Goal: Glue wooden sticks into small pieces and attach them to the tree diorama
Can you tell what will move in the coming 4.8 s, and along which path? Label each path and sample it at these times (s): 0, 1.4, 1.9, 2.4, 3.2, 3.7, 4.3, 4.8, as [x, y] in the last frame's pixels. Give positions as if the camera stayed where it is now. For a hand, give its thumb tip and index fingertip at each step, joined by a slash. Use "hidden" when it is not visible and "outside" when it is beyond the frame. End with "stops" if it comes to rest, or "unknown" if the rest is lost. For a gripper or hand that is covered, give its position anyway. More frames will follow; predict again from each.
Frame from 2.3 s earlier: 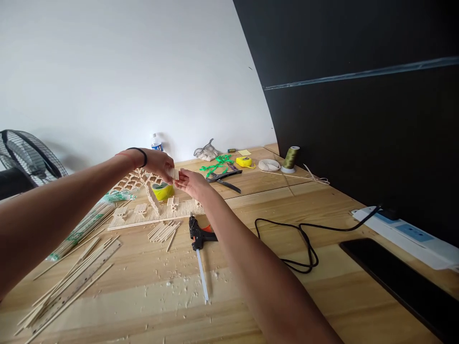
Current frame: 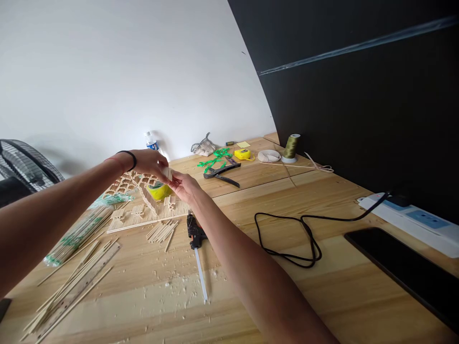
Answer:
left hand: [168, 181]/[165, 170] [124, 276]/[122, 286] unknown

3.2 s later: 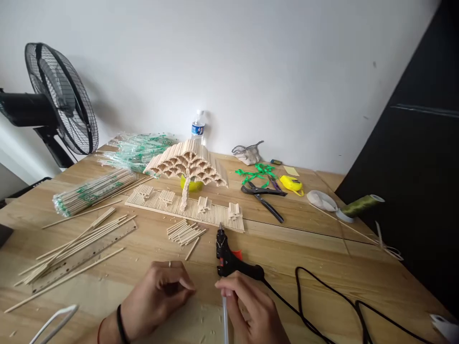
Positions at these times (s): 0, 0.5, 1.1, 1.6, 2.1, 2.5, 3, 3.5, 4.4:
left hand: [193, 287]/[193, 299] [196, 281]/[190, 301] [197, 285]/[198, 297] [198, 289]/[195, 302] [195, 289]/[194, 305] [196, 297]/[196, 307] [201, 295]/[191, 317] [197, 298]/[198, 307] [214, 199]/[209, 181]

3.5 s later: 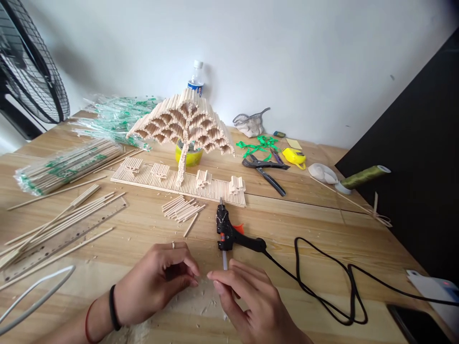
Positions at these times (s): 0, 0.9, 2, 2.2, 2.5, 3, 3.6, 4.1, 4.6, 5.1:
left hand: [197, 275]/[198, 283] [214, 171]/[208, 150] [214, 138]/[216, 129] [218, 144]/[220, 137] [218, 145]/[220, 135] [217, 148]/[217, 134] [213, 143]/[220, 129] [210, 143]/[221, 126] stops
right hand: [223, 281]/[210, 284] [240, 175]/[244, 139] [232, 162]/[219, 131] [230, 162]/[218, 137] [227, 159]/[219, 139] [225, 160]/[215, 140] [232, 157]/[227, 133] [225, 154]/[227, 128] [233, 156]/[232, 134] [232, 154]/[231, 134]

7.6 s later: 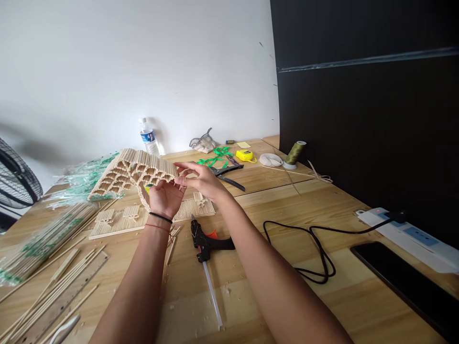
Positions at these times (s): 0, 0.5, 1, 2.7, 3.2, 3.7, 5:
left hand: [167, 177]/[170, 167] [166, 175]/[167, 175] [163, 174]/[168, 177] [165, 175]/[167, 170] [166, 177]/[166, 184] [165, 177]/[164, 184] [154, 178]/[161, 186]
right hand: [173, 181]/[170, 166] [173, 181]/[170, 165] [175, 180]/[172, 166] [170, 179]/[168, 159] [172, 181]/[169, 159] [172, 181]/[170, 159] [182, 202]/[186, 206]

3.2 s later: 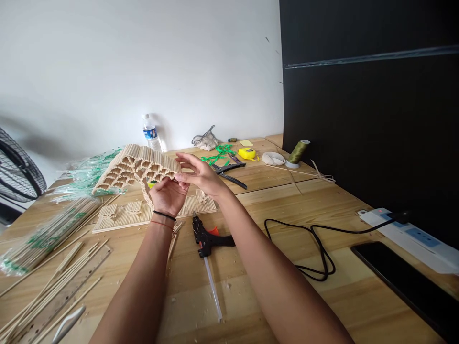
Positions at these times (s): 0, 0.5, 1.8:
left hand: [169, 173]/[169, 180] [168, 174]/[167, 180] [157, 174]/[164, 183]
right hand: [175, 177]/[172, 156] [175, 177]/[173, 156] [184, 198]/[188, 202]

